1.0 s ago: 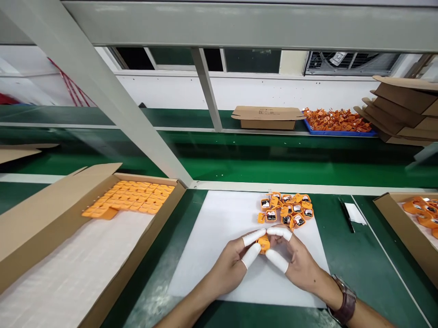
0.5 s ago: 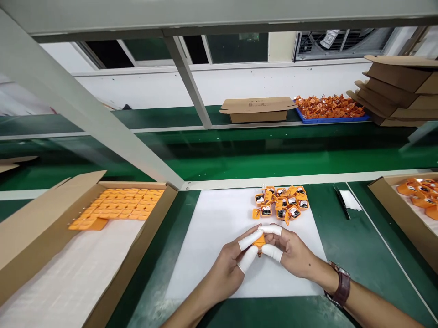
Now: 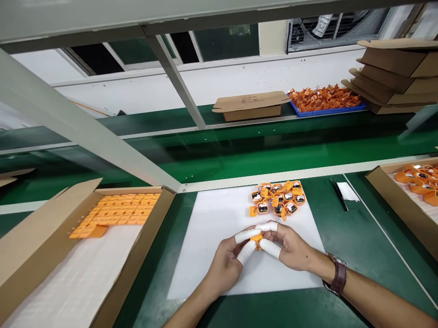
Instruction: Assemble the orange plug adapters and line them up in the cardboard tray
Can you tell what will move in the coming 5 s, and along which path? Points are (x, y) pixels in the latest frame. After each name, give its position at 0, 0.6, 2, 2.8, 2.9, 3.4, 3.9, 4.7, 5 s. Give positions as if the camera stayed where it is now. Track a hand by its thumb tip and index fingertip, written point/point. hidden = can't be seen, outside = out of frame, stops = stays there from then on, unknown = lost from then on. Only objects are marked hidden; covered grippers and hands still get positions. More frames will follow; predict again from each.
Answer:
orange plug adapter: (257, 239) (257, 241) (249, 236) (245, 230) (245, 230) (253, 242) (257, 237) stops
left hand: (261, 248)/(264, 230) (262, 247)/(266, 235) (245, 237)/(252, 223) (249, 239)/(246, 220) (251, 240)/(245, 220) (257, 246)/(259, 232) stops
right hand: (259, 246)/(253, 235) (260, 244)/(251, 235) (261, 241)/(254, 229) (262, 239)/(255, 229) (261, 240)/(254, 229) (259, 245)/(255, 228) (260, 245)/(256, 238) (255, 245)/(252, 233) (256, 246)/(253, 225)

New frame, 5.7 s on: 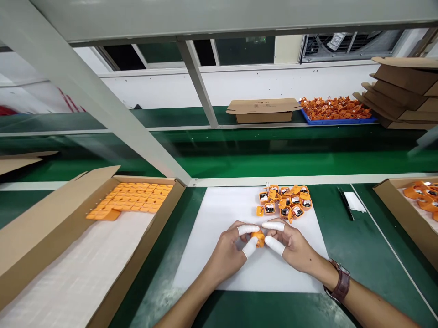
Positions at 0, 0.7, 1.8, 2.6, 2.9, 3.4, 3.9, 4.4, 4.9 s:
left hand: (255, 239)/(259, 229) (257, 243)/(258, 223) (253, 232)/(256, 227) (256, 232)/(257, 227) (259, 234)/(262, 224) (262, 239)/(266, 227) (262, 243)/(269, 232) (263, 244)/(268, 236) (262, 239)/(264, 229)
right hand: (267, 240)/(262, 226) (267, 240)/(261, 225) (268, 241)/(263, 237) (268, 242)/(265, 229) (271, 242)/(262, 232) (266, 244)/(263, 222) (261, 245)/(261, 229) (261, 245)/(260, 228) (267, 245)/(260, 223)

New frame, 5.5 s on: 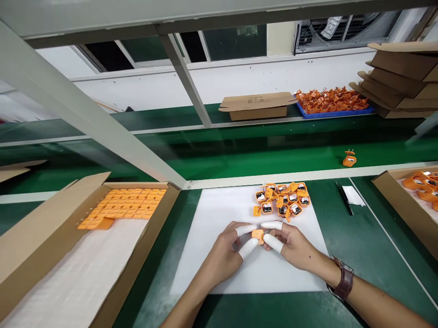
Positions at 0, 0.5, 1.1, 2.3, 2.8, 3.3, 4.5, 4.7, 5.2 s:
orange plug adapter: (258, 236) (261, 240) (261, 240) (260, 245) (259, 245) (258, 245) (260, 239) (258, 242) (251, 238)
orange plug adapter with open lid: (350, 159) (350, 159) (350, 159) (302, 163) (246, 180) hidden (250, 194) stops
left hand: (255, 241)/(259, 227) (261, 250)/(264, 238) (260, 248)/(265, 241) (259, 248)/(265, 246) (258, 246)/(265, 243) (257, 247)/(264, 237) (260, 247)/(262, 234) (257, 246)/(259, 236) (246, 233)/(252, 226)
right hand: (264, 239)/(260, 228) (259, 250)/(256, 233) (265, 254)/(257, 234) (300, 167)/(299, 155) (253, 184)/(245, 177) unknown

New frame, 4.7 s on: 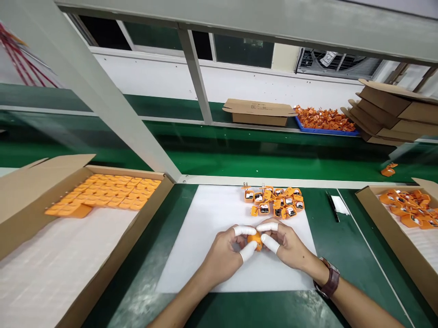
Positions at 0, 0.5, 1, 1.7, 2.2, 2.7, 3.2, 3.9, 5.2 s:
orange plug adapter: (255, 241) (248, 236) (254, 237) (261, 238) (259, 236) stops
left hand: (254, 244)/(257, 235) (245, 231)/(249, 225) (254, 244)/(257, 228) (265, 246)/(262, 236) (263, 241)/(262, 232) (258, 237)/(258, 226) (258, 236)/(259, 225) (258, 244)/(264, 234) (261, 240)/(266, 230)
right hand: (262, 237)/(256, 232) (265, 237)/(257, 233) (261, 243)/(256, 229) (261, 246)/(255, 233) (260, 240)/(256, 232) (263, 242)/(256, 229) (265, 240)/(256, 228) (261, 245)/(258, 231) (263, 239)/(256, 224)

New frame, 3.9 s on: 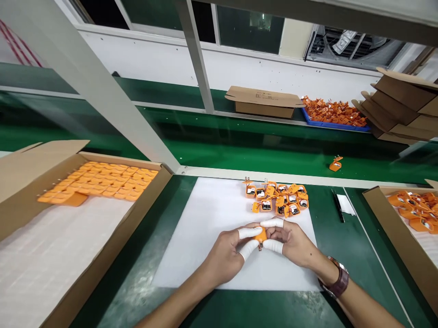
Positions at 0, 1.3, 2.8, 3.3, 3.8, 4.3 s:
orange plug adapter: (261, 235) (261, 233) (261, 242) (259, 245) (256, 243) (251, 232)
orange plug adapter with open lid: (335, 164) (335, 164) (287, 161) (231, 188) (238, 190) (238, 190)
left hand: (258, 243)/(266, 233) (262, 240)/(267, 229) (257, 248)/(267, 240) (260, 253)/(268, 241) (254, 248)/(262, 236) (246, 228)/(255, 220)
right hand: (262, 245)/(259, 229) (264, 238)/(257, 221) (283, 164)/(284, 160) (233, 198)/(236, 197) (257, 214)/(242, 204) (263, 231)/(251, 223)

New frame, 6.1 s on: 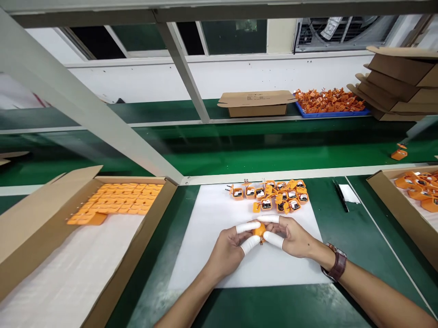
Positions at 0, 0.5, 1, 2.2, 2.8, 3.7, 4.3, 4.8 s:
orange plug adapter: (260, 231) (263, 232) (262, 235) (254, 233) (251, 230) (249, 233) (253, 230) (255, 232)
left hand: (263, 239)/(264, 228) (259, 243)/(268, 232) (259, 239)/(265, 230) (260, 244)/(260, 225) (253, 229)/(256, 223) (255, 232)/(254, 223) (256, 236)/(259, 219) (259, 241)/(262, 225)
right hand: (260, 239)/(254, 226) (263, 239)/(254, 225) (261, 235)/(250, 227) (266, 232)/(256, 223) (265, 227)/(259, 224) (269, 236)/(247, 234) (261, 239)/(253, 230) (258, 236)/(254, 224)

